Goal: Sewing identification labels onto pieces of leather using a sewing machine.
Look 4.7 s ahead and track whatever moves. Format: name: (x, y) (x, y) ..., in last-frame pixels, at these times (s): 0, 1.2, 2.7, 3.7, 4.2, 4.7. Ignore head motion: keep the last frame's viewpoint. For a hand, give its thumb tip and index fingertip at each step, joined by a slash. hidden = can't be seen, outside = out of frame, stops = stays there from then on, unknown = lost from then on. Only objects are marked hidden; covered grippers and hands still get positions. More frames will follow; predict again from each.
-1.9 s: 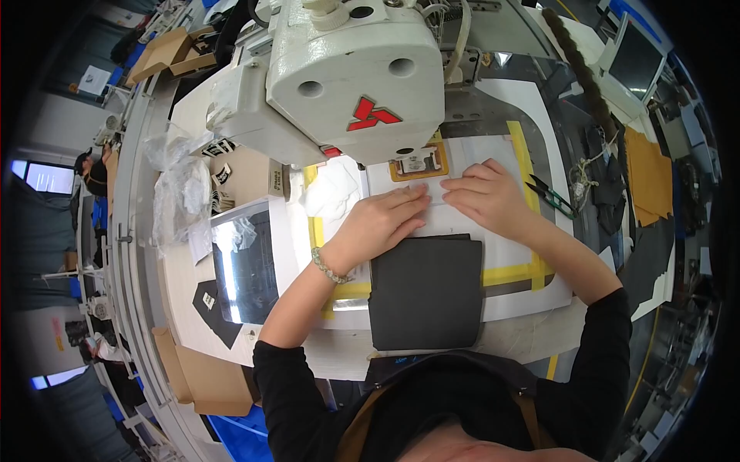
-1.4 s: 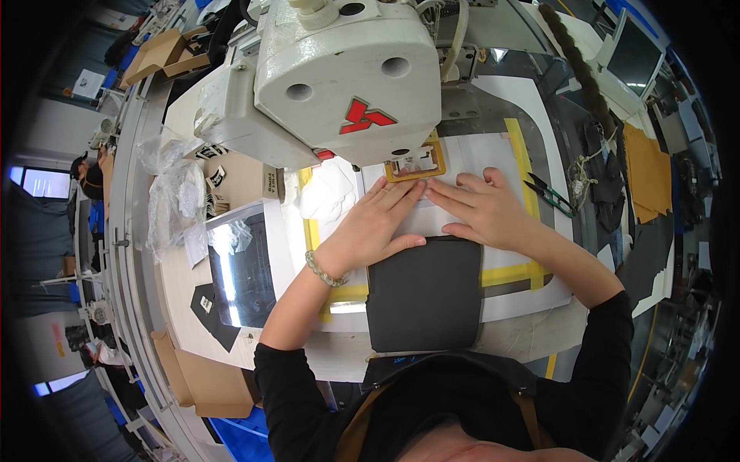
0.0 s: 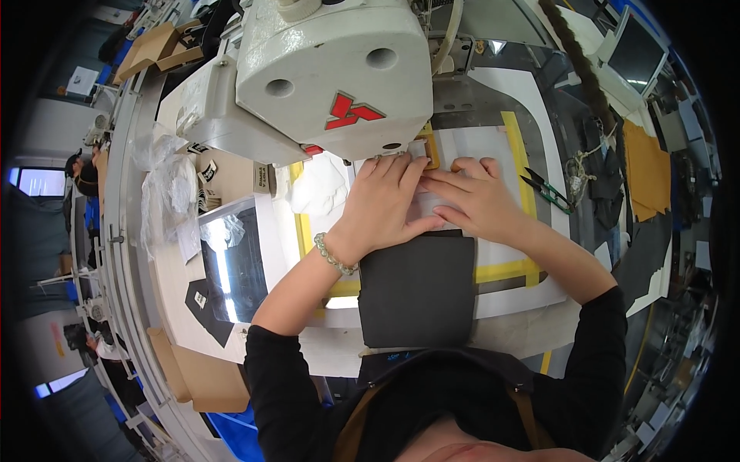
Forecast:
left hand: (437, 218)/(422, 159) (442, 260)/(460, 241) (445, 254)/(461, 237) (444, 259)/(458, 240) stops
right hand: (439, 210)/(429, 186) (485, 279)/(473, 256) (483, 279)/(473, 249) stops

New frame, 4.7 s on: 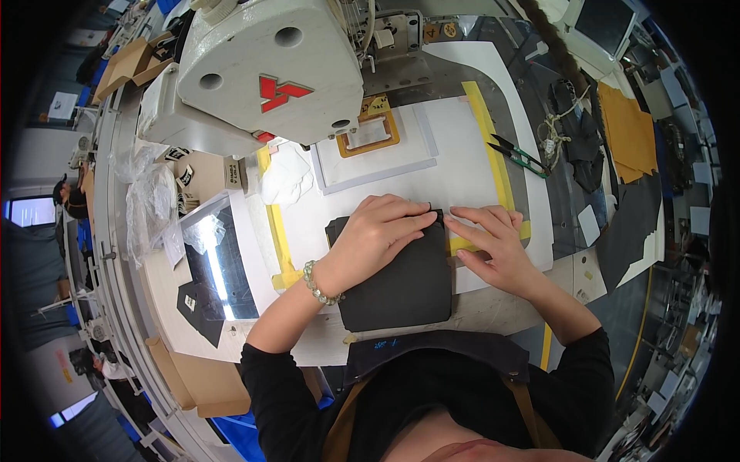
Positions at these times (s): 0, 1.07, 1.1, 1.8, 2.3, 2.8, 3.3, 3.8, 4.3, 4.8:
black leather piece: (399, 281) (472, 179) (472, 182) (439, 149) (398, 152) (374, 153) stops
left hand: (418, 238)/(430, 218) (444, 258)/(461, 201) (441, 252)/(459, 203) (393, 201)/(407, 189) (353, 191)/(361, 174) (346, 186)/(351, 168) (344, 186)/(351, 166) (346, 182)/(338, 168) (344, 200)/(327, 187) (344, 200)/(331, 188)
right hand: (465, 254)/(448, 222) (494, 196)/(499, 139) (493, 198)/(498, 142) (474, 162)/(467, 108) (427, 155)/(422, 96) (427, 180)/(411, 166) (428, 180)/(412, 167) (427, 152)/(415, 142) (434, 176)/(428, 165) (434, 168)/(431, 161)

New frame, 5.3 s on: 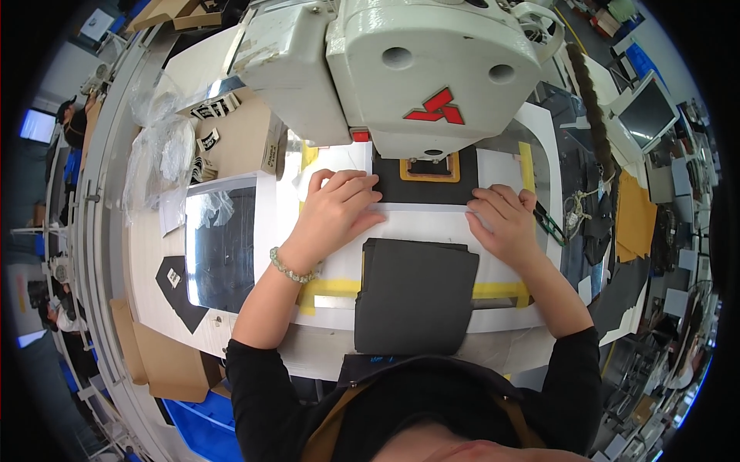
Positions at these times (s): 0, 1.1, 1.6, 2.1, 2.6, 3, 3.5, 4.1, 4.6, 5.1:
black leather piece: (424, 185) (418, 178) (418, 172) (415, 173) (415, 178) (417, 179) (415, 176) (412, 176) (420, 175) (424, 174)
clear plastic bag: (160, 152) (160, 152) (136, 134) (140, 161) (125, 177) (126, 166) (116, 190) stops
bunch of black-and-white labels: (208, 134) (208, 134) (208, 134) (208, 134) (208, 134) (208, 134) (227, 134) (248, 125) (266, 129) (263, 132)
shallow cardboard box lid: hidden (122, 191) (122, 191) (122, 191) (122, 191) (122, 191) (122, 191) (122, 191) (122, 191) (137, 178)
left hand: (378, 219)/(376, 200) (243, 186)/(225, 148) (111, 143)/(115, 147) (185, 169)/(179, 164) (161, 165)/(152, 155) (201, 163)/(191, 161) (264, 146)/(236, 132) (259, 107)/(209, 88) (260, 100)/(219, 99) (138, 218)/(135, 197)
right hand: (473, 214)/(477, 209) (476, 211)/(470, 185) (478, 201)/(473, 179) (478, 199)/(473, 178) (478, 205)/(471, 185) stops

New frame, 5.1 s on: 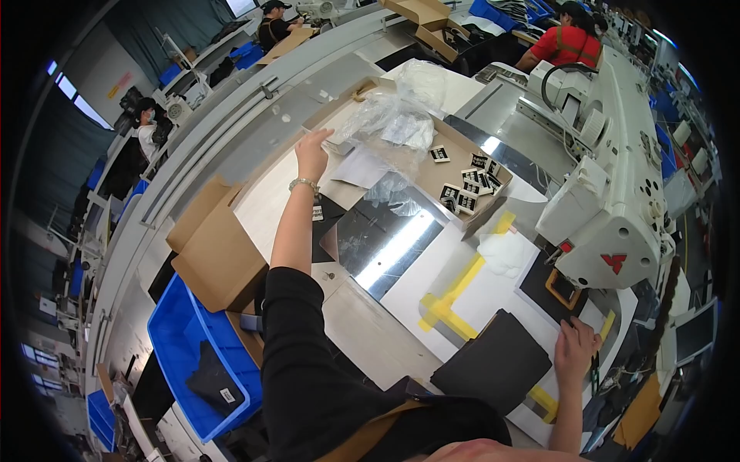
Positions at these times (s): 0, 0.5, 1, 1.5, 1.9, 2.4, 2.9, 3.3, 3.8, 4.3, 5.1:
shallow cardboard box lid: (345, 118) (345, 117) (285, 91) (342, 211) (384, 197) (412, 171) (429, 154) (431, 161) (460, 182) (426, 205) (367, 225)
white BIMBA Y LOLA label: hidden hidden (294, 129) (346, 274) (389, 278) (397, 283) (407, 307) (413, 321) (408, 336) (423, 363) (371, 347)
left hand: (319, 144)/(332, 129) (336, 150)/(337, 143) (295, 140)/(292, 116) (345, 293)/(331, 265) (379, 295)/(367, 280) (388, 288)/(385, 274) (396, 311)/(383, 309) (409, 324)/(395, 328) (403, 342)/(388, 341) (402, 367)/(419, 365) (367, 342)/(356, 346)
right hand: (564, 338)/(566, 324) (567, 341)/(565, 327) (462, 296)/(454, 264) (385, 274)/(376, 250) (421, 277)/(422, 259) (439, 277)/(432, 264) (441, 296)/(428, 300) (444, 301)/(436, 314) (466, 327)/(458, 352) (462, 339)/(455, 360) (395, 340)/(401, 348)

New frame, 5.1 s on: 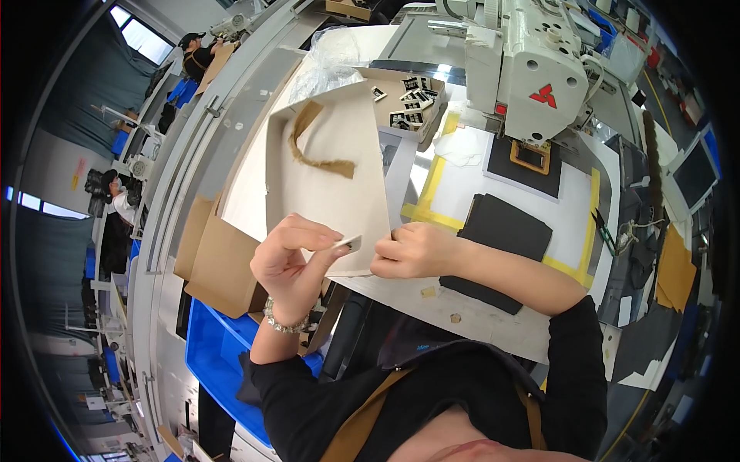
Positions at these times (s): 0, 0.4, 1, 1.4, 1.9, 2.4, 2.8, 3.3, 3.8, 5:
black leather piece: (524, 167) (524, 167) (524, 167) (524, 167) (524, 167) (529, 181) (528, 182) (529, 182) (525, 182) (519, 176)
shallow cardboard box lid: (328, 173) (353, 177) (346, 177) stops
white BIMBA Y LOLA label: (348, 244) (366, 228) (461, 231) (533, 190) (530, 202) (523, 169) stops
left hand: (345, 243)/(332, 243) (358, 226)/(356, 207) (450, 226)/(443, 209) (520, 191)/(519, 184) (512, 211)/(519, 210) (501, 179)/(511, 175) (501, 179)/(514, 171) (504, 179)/(521, 170) (501, 181)/(517, 168) (501, 185)/(503, 147)
right hand: (387, 256)/(394, 260) (383, 267)/(380, 255) (483, 228)/(484, 210) (539, 193)/(542, 187) (539, 202)/(541, 197) (530, 168)/(530, 170) (529, 165)/(527, 164) (529, 165)/(527, 164) (535, 192)/(533, 174) (528, 194)/(520, 169)

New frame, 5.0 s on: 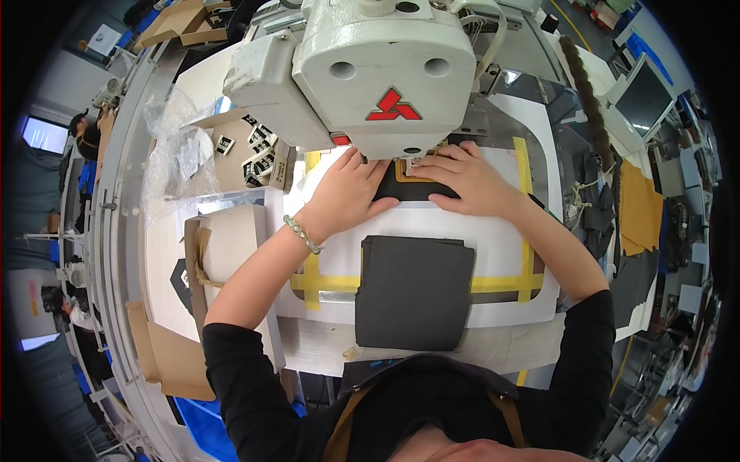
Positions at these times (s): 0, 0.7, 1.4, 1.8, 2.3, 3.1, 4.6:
black leather piece: (414, 185) (416, 186) (411, 188) (412, 183) (409, 173) (386, 187) (403, 188)
white BIMBA Y LOLA label: (414, 167) (412, 169) (407, 170) hidden hidden (395, 170) (401, 172)
left hand: (396, 201)/(385, 152) (395, 203)/(384, 154) (383, 196)/(384, 159) (370, 182)/(372, 159) (369, 175)/(356, 167) (350, 184)/(357, 163) (380, 188)/(404, 176)
right hand: (434, 198)/(414, 173) (432, 196)/(417, 172) (432, 199)/(416, 177) (431, 193)/(412, 169) (431, 184)/(416, 162) (431, 207)/(418, 189) (430, 216)/(429, 199)

